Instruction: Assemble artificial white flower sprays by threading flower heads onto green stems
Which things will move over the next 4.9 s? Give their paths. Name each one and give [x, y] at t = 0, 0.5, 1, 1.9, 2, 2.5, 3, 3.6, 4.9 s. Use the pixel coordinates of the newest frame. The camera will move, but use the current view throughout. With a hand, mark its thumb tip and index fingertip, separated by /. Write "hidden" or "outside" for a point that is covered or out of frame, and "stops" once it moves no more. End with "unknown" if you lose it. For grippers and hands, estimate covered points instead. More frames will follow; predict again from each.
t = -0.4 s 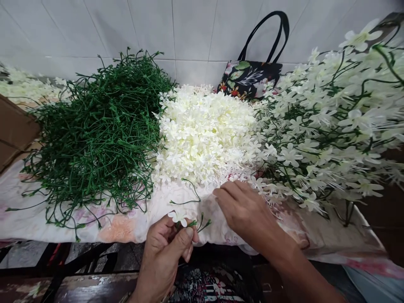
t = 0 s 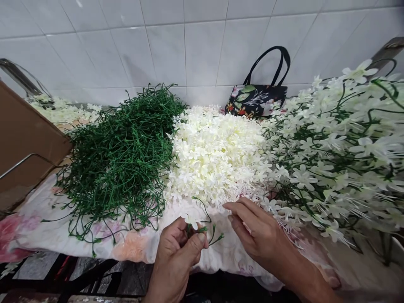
green branched stem with white blossom: [199, 231] [204, 188] [203, 188] [204, 208] [204, 212] [204, 226] [203, 229] [209, 235] [200, 238]
white flower head with stamens: hidden [234, 206] [234, 204] [236, 208] [223, 218] [219, 226] [215, 231] [225, 231] [216, 242]
left hand: [210, 231]/[195, 239] [210, 187]/[213, 185] [207, 187]/[206, 195] [219, 204]/[208, 204] [220, 211]/[210, 210] [224, 226]/[214, 225] [221, 230]/[213, 230] [211, 237]/[216, 240] [206, 237]/[203, 242]
right hand: [235, 216]/[224, 215] [243, 209]/[240, 216] [241, 207]/[238, 213] [236, 209]/[236, 209] [234, 215]/[233, 216] [228, 226]/[226, 226] [226, 232]/[218, 233] [233, 233]/[230, 236] [226, 242]/[225, 252]

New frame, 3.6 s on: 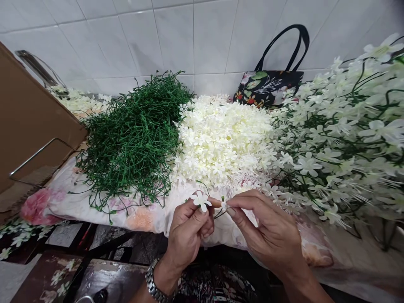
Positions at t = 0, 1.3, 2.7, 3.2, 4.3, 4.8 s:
green branched stem with white blossom: [209, 206] [201, 208] [195, 207] [195, 205] [197, 206] [199, 207]
white flower head with stamens: [223, 205] [215, 212] [203, 204] [200, 202] [206, 203] [205, 205]
left hand: [210, 207]/[216, 211] [206, 207]/[203, 212] [205, 204]/[203, 210] [203, 203]/[197, 216] [207, 203]/[198, 219] [206, 206]/[199, 220]
right hand: [231, 207]/[227, 208] [223, 212]/[222, 219] [210, 203]/[208, 210] [207, 200]/[205, 208] [215, 203]/[209, 209] [213, 203]/[208, 211]

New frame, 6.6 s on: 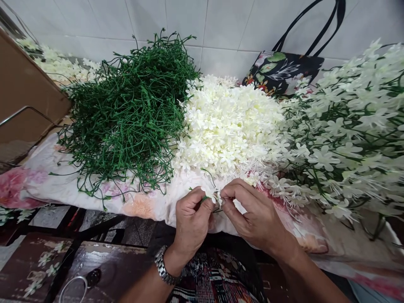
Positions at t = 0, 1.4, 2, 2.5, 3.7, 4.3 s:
green branched stem with white blossom: [206, 199] [206, 204] [205, 202] [207, 212] [187, 213] [186, 211]
white flower head with stamens: [218, 197] [217, 208] [214, 200] [214, 209] [192, 209] [192, 207]
left hand: [211, 198]/[203, 215] [217, 207]/[207, 218] [219, 206]/[203, 215] [216, 215]/[201, 216] [209, 209]/[204, 210] [203, 213]/[195, 207]
right hand: [227, 196]/[224, 205] [231, 212]/[222, 216] [227, 207]/[220, 216] [243, 211]/[240, 193] [225, 199]/[220, 204] [270, 189]/[263, 194]

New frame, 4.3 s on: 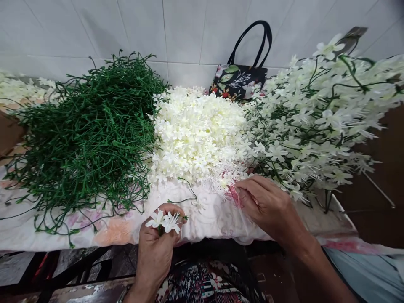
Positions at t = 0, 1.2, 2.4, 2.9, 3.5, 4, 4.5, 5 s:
green branched stem with white blossom: [165, 227] [187, 217] [183, 216] [179, 217] [179, 219] [182, 232] [178, 230] [181, 237]
white flower head with stamens: [171, 222] [195, 211] hidden hidden hidden [188, 235] [182, 232] [187, 241]
white flower head with stamens: hidden [224, 191] [202, 221] [198, 217] [205, 214] [206, 218] [204, 224] [204, 223]
left hand: [182, 226]/[174, 221] [190, 218]/[202, 209] [203, 216]/[191, 220] [201, 215]/[193, 221] [196, 213]/[196, 218] [200, 226]/[207, 223] [194, 221]/[199, 220] [199, 228]/[205, 229]
right hand: [239, 189]/[236, 194] [232, 193]/[226, 196] [209, 218]/[207, 221] [202, 230]/[200, 206] [211, 211]/[211, 217] [211, 212]/[213, 221] [211, 220]/[211, 229] [210, 218]/[211, 226]

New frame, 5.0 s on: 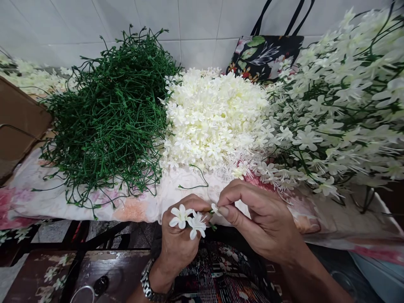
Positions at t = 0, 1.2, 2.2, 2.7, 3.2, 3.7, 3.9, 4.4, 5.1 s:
green branched stem with white blossom: [191, 220] [197, 210] [197, 215] [201, 215] [201, 214] [190, 213] [189, 219] [199, 217] [191, 216]
white flower head with stamens: [197, 225] [206, 208] [205, 217] [208, 218] [210, 215] [196, 216] [195, 220] [205, 219] [198, 220]
white flower head with stamens: [215, 209] hidden [213, 204] [212, 205] [210, 206] [209, 206] [205, 207] [205, 198] [206, 204]
left hand: [209, 214]/[216, 215] [198, 213]/[206, 216] [200, 212]/[209, 220] [199, 214]/[213, 216] [195, 218]/[202, 221] [197, 208]/[208, 214] [196, 208]/[206, 210] stops
right hand: [222, 204]/[222, 212] [215, 197]/[209, 205] [222, 205]/[216, 205] [220, 204]/[218, 212] [218, 203]/[212, 210] [223, 208]/[218, 210] [218, 209]/[215, 209] [212, 199]/[208, 204] [216, 202]/[211, 205]

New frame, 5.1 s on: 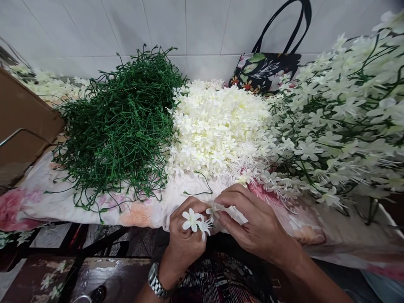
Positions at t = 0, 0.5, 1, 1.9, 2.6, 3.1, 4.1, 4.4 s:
green branched stem with white blossom: [198, 222] [197, 223] [194, 217] [187, 219] [186, 207] [184, 217] [188, 223] [187, 221]
white flower head with stamens: [204, 226] [203, 227] [201, 220] [187, 217] [183, 208] [182, 217] [191, 225] [190, 223]
white flower head with stamens: [212, 210] [210, 212] [204, 209] [195, 210] [193, 200] [195, 212] [202, 218] [201, 217]
left hand: [202, 214]/[214, 216] [200, 216]/[212, 219] [197, 215]/[205, 217] [210, 218]/[194, 216] [208, 202]/[194, 198] [212, 216]/[197, 210] [205, 216]/[204, 215] [202, 216]/[208, 216]
right hand: [222, 209]/[217, 211] [219, 210]/[214, 218] [215, 209]/[209, 212] [212, 219]/[201, 216] [241, 193]/[241, 202] [238, 206]/[235, 215] [222, 215]/[213, 222] [220, 212]/[211, 216]

